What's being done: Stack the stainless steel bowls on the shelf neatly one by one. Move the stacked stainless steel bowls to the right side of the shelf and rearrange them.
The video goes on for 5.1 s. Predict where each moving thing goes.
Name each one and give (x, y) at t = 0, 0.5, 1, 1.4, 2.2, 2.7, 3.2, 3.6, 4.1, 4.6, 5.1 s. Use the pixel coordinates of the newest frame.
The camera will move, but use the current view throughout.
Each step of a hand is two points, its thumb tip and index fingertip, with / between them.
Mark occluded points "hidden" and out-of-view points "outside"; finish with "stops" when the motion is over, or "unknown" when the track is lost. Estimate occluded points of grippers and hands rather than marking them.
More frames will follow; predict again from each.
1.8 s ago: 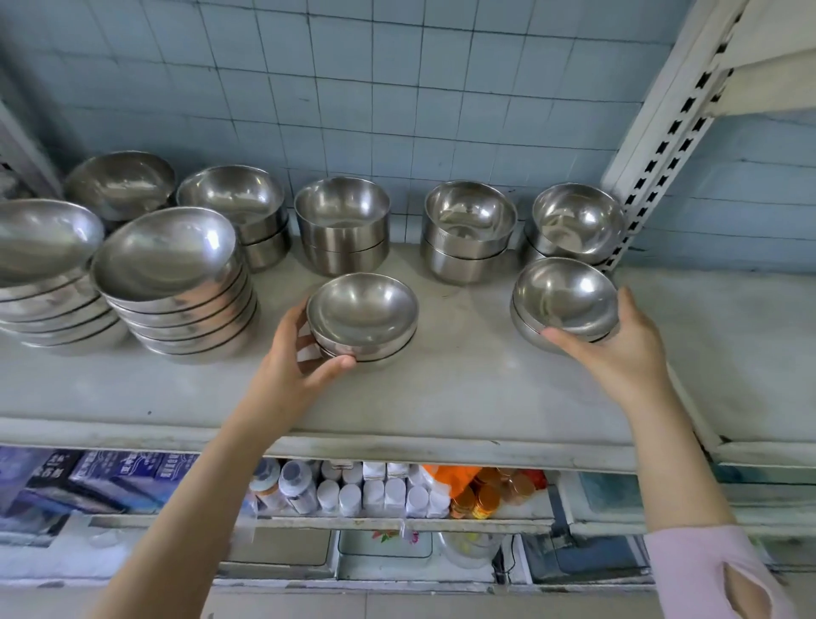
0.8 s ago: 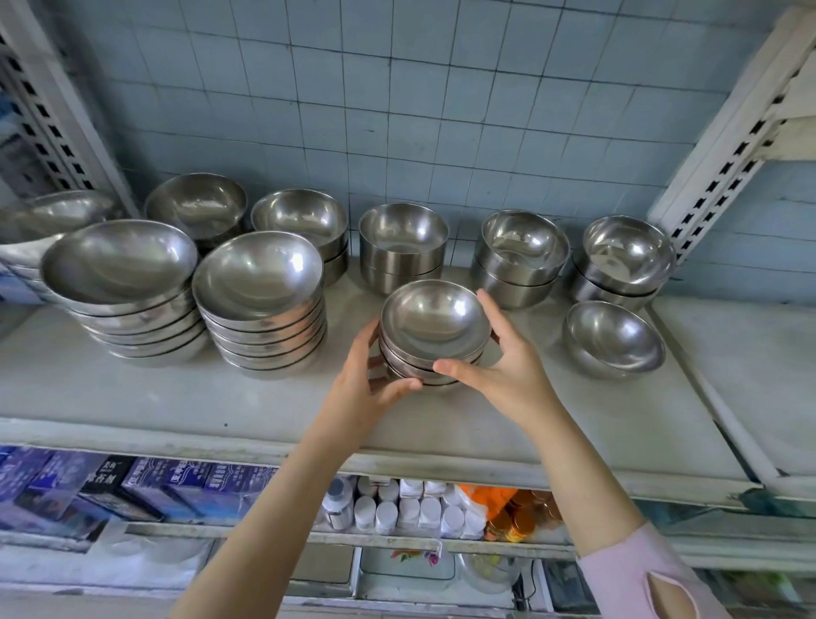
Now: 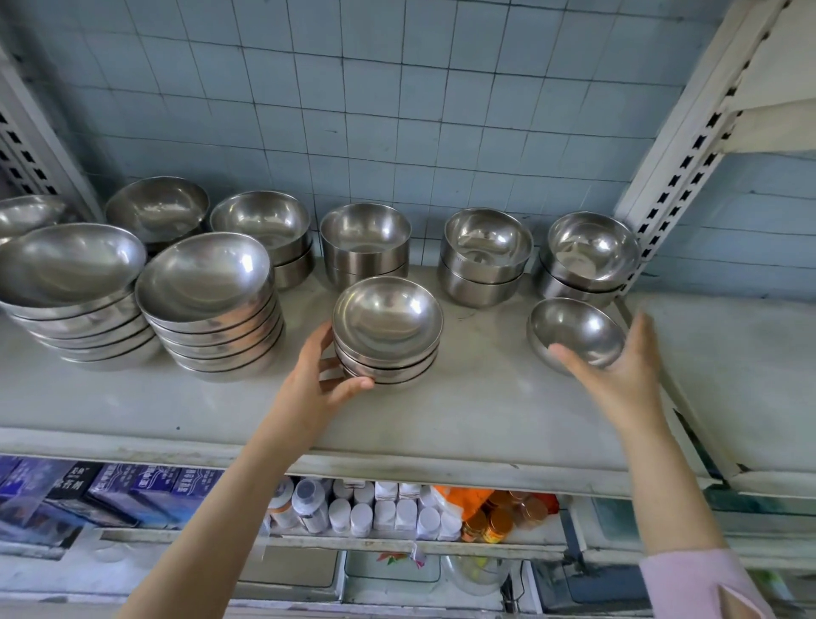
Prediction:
shallow steel bowl: (388, 322) (388, 322) (388, 322) (376, 357) (344, 356) stops
shallow steel bowl: (575, 334) (560, 338) (365, 303) (371, 310) (344, 304) stops
pair of shallow steel bowls: (388, 370) (388, 370) (388, 370) (373, 374) (345, 372) stops
pair of deep steel bowls: (588, 258) (588, 258) (588, 258) (588, 258) (588, 258) (589, 266) (591, 333) (584, 341) (575, 350) stops
deep steel bowl: (486, 244) (486, 244) (486, 244) (486, 244) (486, 244) (486, 244) (486, 244) (486, 244) (486, 244) (495, 241) (602, 247)
left hand: (372, 382)/(343, 323) (374, 381)/(346, 325) (378, 383)/(344, 323) (376, 382)/(342, 320) (490, 381)/(474, 338) (602, 316)/(545, 276) (575, 397)/(537, 334) (571, 403)/(528, 340) (560, 372)/(500, 320) (517, 269)/(452, 213) (602, 290)/(534, 211)
right hand: (549, 347)/(636, 306) (537, 357)/(595, 311) (369, 351)/(433, 263) (456, 309)/(436, 305) (608, 299)/(624, 289) (639, 251)/(626, 246) (630, 381)/(634, 282) (638, 385)/(624, 297) (629, 401)/(656, 289) (584, 396)/(613, 333) (572, 392)/(609, 332)

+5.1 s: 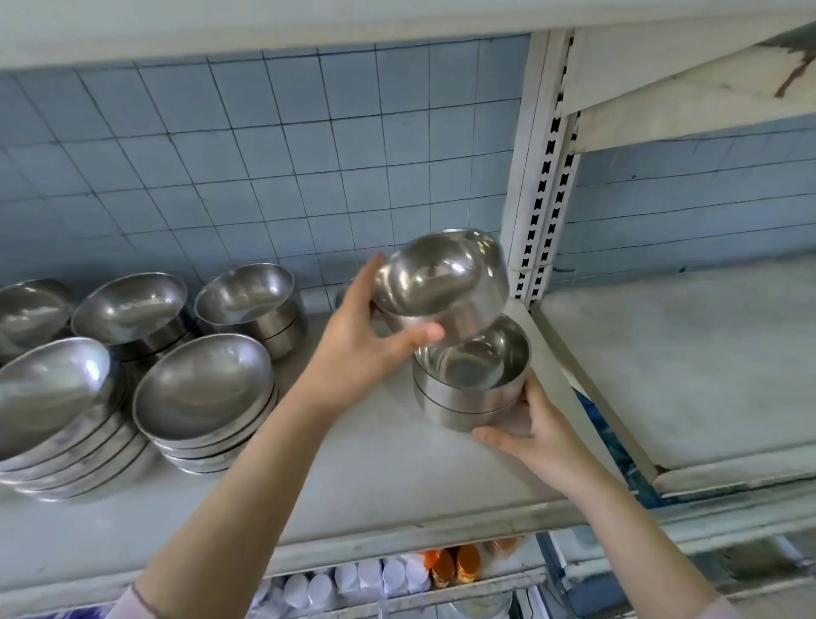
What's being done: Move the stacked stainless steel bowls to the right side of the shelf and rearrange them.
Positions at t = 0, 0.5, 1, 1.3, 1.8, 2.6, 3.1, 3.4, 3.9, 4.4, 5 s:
deep steel bowl: (441, 285) (469, 340) (488, 327) stops
deep steel bowl: (384, 324) (384, 324) (384, 324) (377, 304) (372, 296) (492, 280) (499, 283) (364, 275) stops
deep steel bowl: (247, 299) (247, 299) (247, 299) (247, 299) (247, 299) (247, 299) (247, 299) (247, 299) (264, 290) (238, 241) (391, 231)
left hand: (447, 330)/(385, 254) (470, 381)/(426, 282) (402, 337)/(340, 294) (401, 323)/(335, 295) (387, 321)/(340, 296) (492, 313)/(442, 259) (495, 336)/(440, 259) (446, 311)/(370, 222) (295, 315)/(253, 253) (277, 240)/(226, 167) (420, 258)/(419, 170)
right hand: (470, 428)/(502, 354) (468, 426)/(506, 352) (486, 407)/(509, 349) (485, 405)/(508, 352) (485, 402)/(506, 351) (489, 399)/(506, 344) (486, 401)/(511, 333) (474, 402)/(502, 337) (394, 382)/(436, 331) (390, 378)/(434, 324) (390, 379)/(441, 324)

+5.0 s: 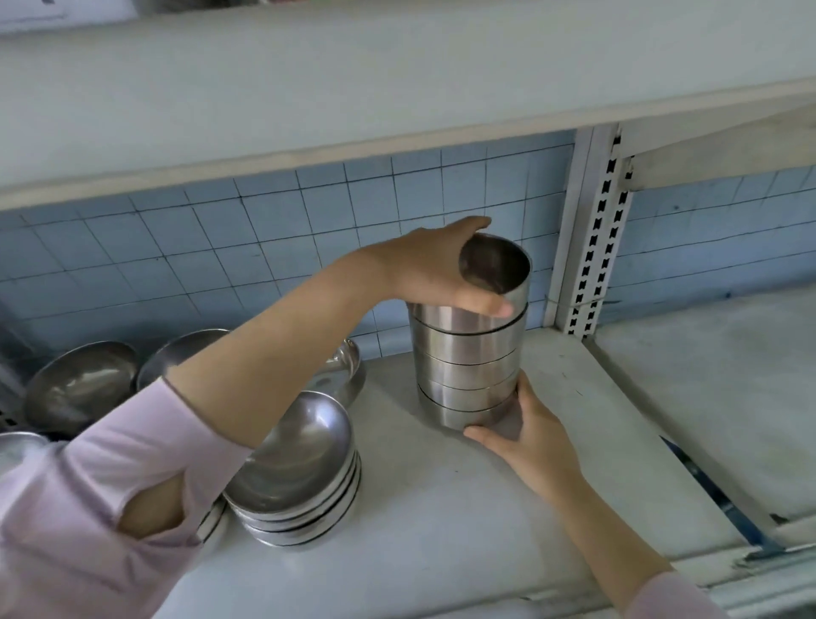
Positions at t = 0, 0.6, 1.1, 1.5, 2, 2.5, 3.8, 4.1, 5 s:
pair of deep steel bowls: (467, 403) (467, 403) (492, 380) (509, 353) (504, 349) stops
deep steel bowl: (468, 374) (468, 374) (490, 352) (509, 325) (504, 319) stops
deep steel bowl: (468, 345) (468, 345) (500, 323) (517, 295) (508, 291) stops
deep steel bowl: (474, 281) (475, 284) (486, 267) (505, 244) stops
deep steel bowl: (337, 373) (337, 373) (337, 373) (337, 373) (337, 373) (310, 369) (386, 370) (400, 372) (548, 471)
deep steel bowl: (176, 354) (176, 354) (176, 354) (176, 354) (176, 354) (209, 363) (275, 338) (282, 329) (544, 423)
left hand: (513, 307)/(492, 219) (498, 270)/(426, 202) (466, 281)/(442, 306) (503, 254)/(461, 290) (355, 345)/(296, 300) (245, 389)/(204, 324) (315, 342)/(271, 282) (331, 351)/(275, 272) (620, 485)/(590, 367)
right hand: (464, 430)/(506, 368) (488, 390)/(511, 348) (540, 271)/(515, 265) (554, 247)/(527, 259) (483, 342)/(466, 349) (317, 333)/(354, 333) (385, 345)/(414, 327) (419, 358)/(423, 340) (586, 506)/(589, 413)

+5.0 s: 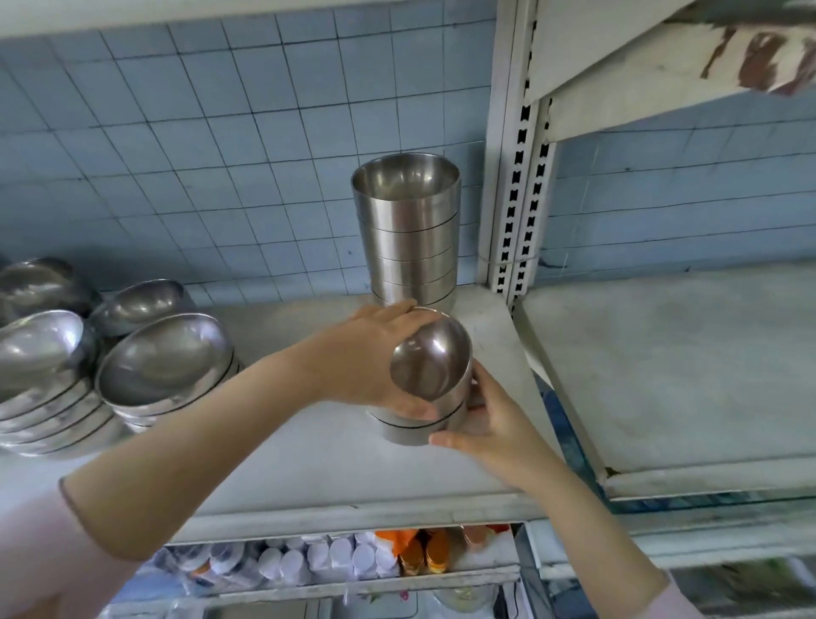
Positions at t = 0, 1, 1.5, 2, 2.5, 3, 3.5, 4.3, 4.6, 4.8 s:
deep steel bowl: (423, 366) (412, 400) stops
deep steel bowl: (141, 306) (141, 306) (141, 306) (150, 306) (153, 306) (157, 271) (335, 271) (415, 344) (412, 369) (407, 388)
deep steel bowl: (36, 287) (36, 287) (36, 287) (30, 288) (28, 289) outside (127, 249) (309, 295) (394, 286) (417, 324)
left hand: (438, 418)/(450, 313) (131, 300)/(133, 230) (46, 288)/(35, 244) (54, 312)/(42, 257) (53, 313)/(47, 250) outside (149, 269)/(159, 173) (335, 322)/(327, 218) (424, 323)/(417, 215) (436, 369)/(451, 252)
right hand: (426, 437)/(448, 356) (249, 290)/(266, 227) (134, 269)/(181, 279) (162, 286)/(186, 309) (166, 294)/(185, 311) (179, 242)/(184, 259) (363, 236)/(348, 258) (408, 406)/(438, 278) (406, 414)/(430, 300) (415, 408)/(440, 305)

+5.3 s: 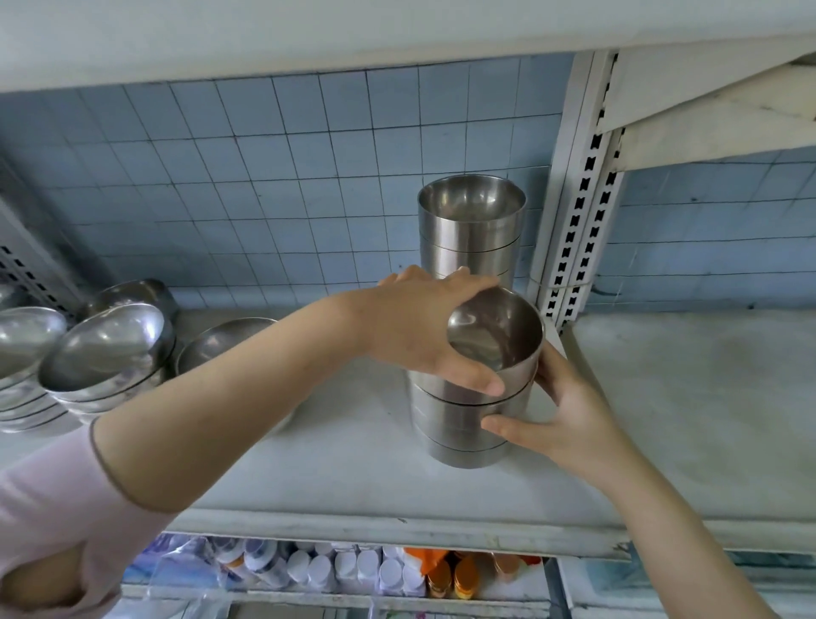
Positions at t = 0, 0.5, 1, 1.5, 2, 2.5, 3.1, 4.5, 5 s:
deep steel bowl: (479, 345) (473, 338) (446, 362) stops
deep steel bowl: (129, 299) (129, 299) (129, 299) (129, 299) (129, 299) (142, 304) (102, 248) (463, 309) (464, 310)
left hand: (503, 388)/(508, 278) (460, 389)/(409, 293) (446, 394)/(406, 277) (31, 315)/(34, 224) outside outside outside (452, 366)/(417, 281) (446, 393)/(395, 304)
right hand: (482, 427)/(498, 329) (514, 386)/(526, 289) (506, 378)/(532, 269) (141, 276)/(190, 224) (88, 265)/(134, 262) (151, 287)/(167, 316) (131, 234)/(130, 241) (490, 371)/(515, 263) (522, 328)/(523, 277)

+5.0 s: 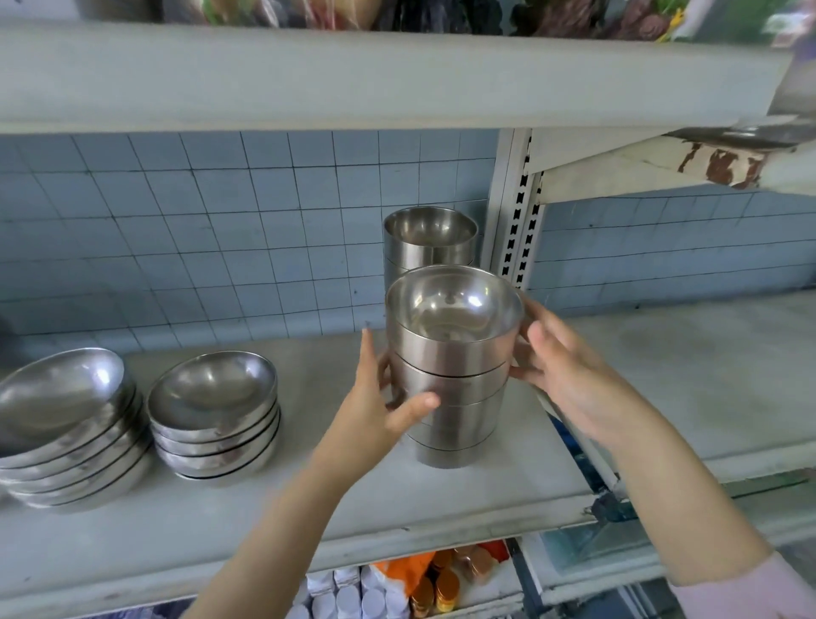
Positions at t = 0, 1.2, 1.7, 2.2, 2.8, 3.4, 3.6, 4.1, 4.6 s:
pair of deep steel bowls: hidden (432, 335) (432, 335) (432, 335) (432, 335) (432, 335) (432, 335) (434, 352) (473, 453)
deep steel bowl: hidden (427, 305) (427, 305) (427, 305) (427, 305) (427, 305) (427, 305) (434, 324) (477, 428)
deep steel bowl: (435, 279) (435, 279) (435, 279) (435, 279) (435, 279) (435, 279) (435, 279) (435, 297) (482, 397)
deep steel bowl: (431, 235) (431, 235) (431, 235) (431, 235) (431, 235) (431, 235) (431, 235) (436, 251) (491, 325)
deep steel bowl: (447, 454) (679, 440) (677, 438) (628, 369) (593, 337) stops
deep steel bowl: (447, 435) (684, 416) (681, 419) (628, 350) (593, 316) stops
deep steel bowl: (449, 416) (691, 397) (690, 396) (633, 328) (596, 296) stops
deep steel bowl: (450, 387) (742, 370) (733, 365) (653, 301) (604, 273) stops
deep steel bowl: (454, 319) (723, 306) (723, 301) (655, 255) (610, 235) stops
left hand: (444, 394)/(379, 323) (713, 399)/(646, 372) (719, 439)/(628, 361) (657, 371)/(593, 321) (608, 335)/(558, 304) (614, 338)/(542, 302) (528, 345)/(471, 316) (454, 357)/(407, 319) (484, 469)/(432, 383)
right hand: (514, 327)/(494, 289) (803, 293)/(719, 306) (773, 357)/(730, 296) (684, 294)/(666, 244) (627, 267)/(626, 226) (643, 250)/(645, 224) (654, 294)/(670, 264) (565, 338)/(563, 308) (551, 351)/(516, 326)

